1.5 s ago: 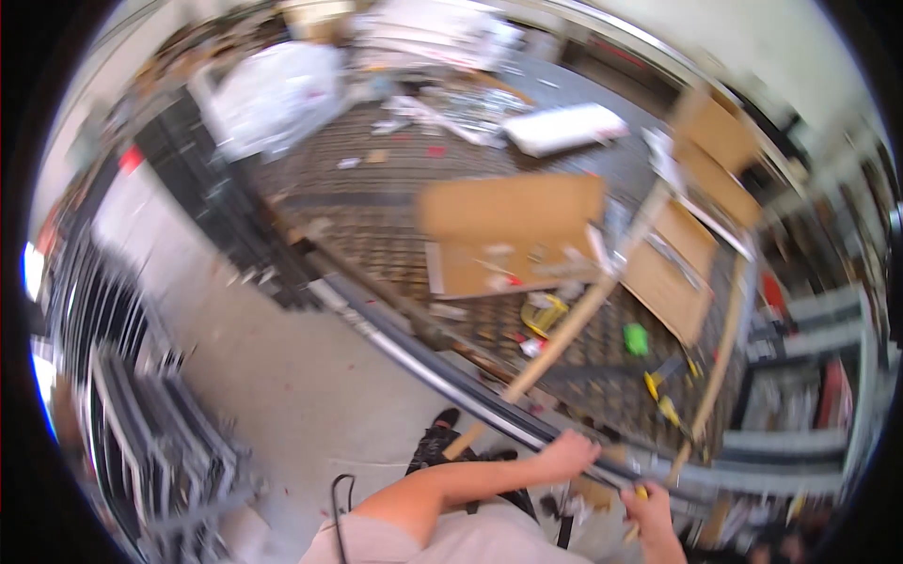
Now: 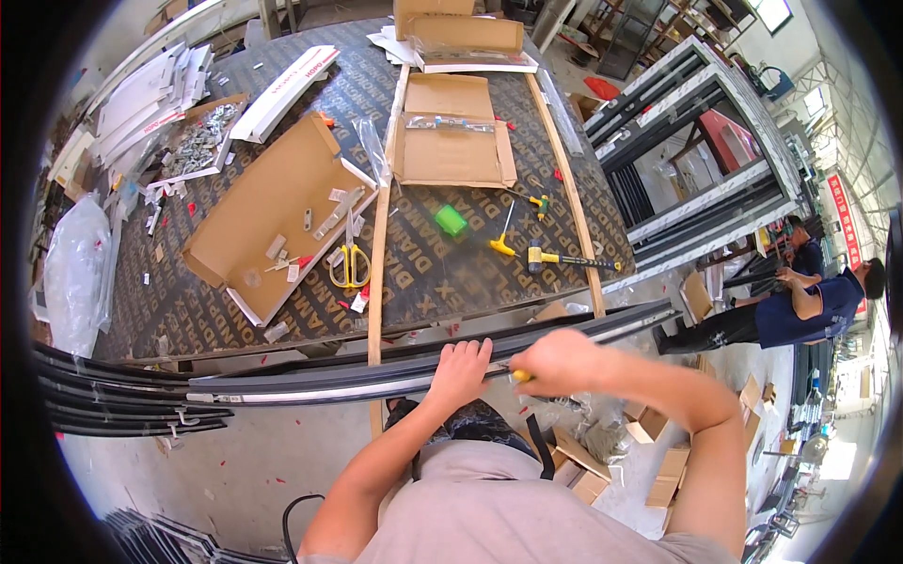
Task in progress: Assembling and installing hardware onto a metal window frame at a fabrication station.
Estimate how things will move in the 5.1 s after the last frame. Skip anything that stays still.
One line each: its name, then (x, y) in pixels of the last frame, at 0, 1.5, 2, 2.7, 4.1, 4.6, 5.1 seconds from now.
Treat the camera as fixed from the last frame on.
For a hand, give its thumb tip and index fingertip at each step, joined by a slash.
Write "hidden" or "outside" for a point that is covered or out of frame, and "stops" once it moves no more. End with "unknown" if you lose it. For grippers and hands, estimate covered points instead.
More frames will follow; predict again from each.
dark metal window frame: (430, 369) (472, 360) (476, 360) (500, 356) (388, 366) (355, 442) (336, 519)
green and yellow screwdriver: (519, 375) (559, 218) stops
left hand: (487, 383)/(487, 342) (433, 410)/(411, 396) (447, 386)/(432, 365) (469, 391)/(467, 373) (265, 415)/(284, 400) (234, 425)/(237, 417) (175, 483)/(176, 474)
right hand: (520, 395)/(529, 379) (536, 342)/(542, 337) (536, 340)/(538, 334) (532, 333)/(539, 339) (454, 352)/(472, 345) (452, 448)/(484, 435) (427, 519)/(463, 507)

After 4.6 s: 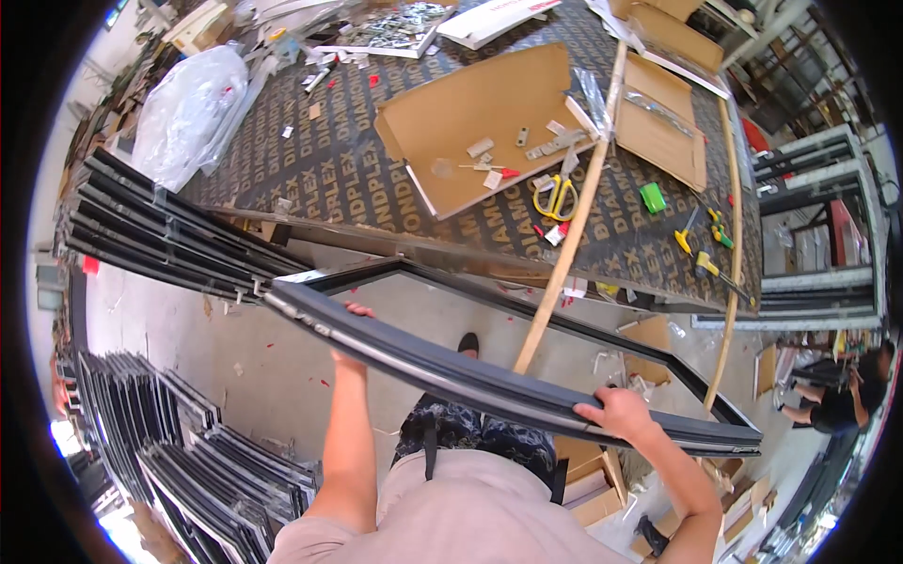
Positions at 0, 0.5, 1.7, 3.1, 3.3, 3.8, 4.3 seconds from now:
dark metal window frame: (480, 374) (437, 451) (272, 433) (630, 381) (629, 318) (611, 218) (571, 220)
left hand: (334, 313)/(344, 305) (235, 354)/(243, 343) (112, 435)/(116, 421) (275, 471)/(320, 333) (268, 309)/(372, 173) (460, 41)/(503, 54) (468, 61)/(519, 65)
right hand: (575, 410)/(600, 408) (532, 475)/(560, 473) (413, 406)/(420, 394) (676, 373)/(704, 365) (688, 332)/(713, 331) (691, 284)/(711, 291) (693, 287)/(715, 290)

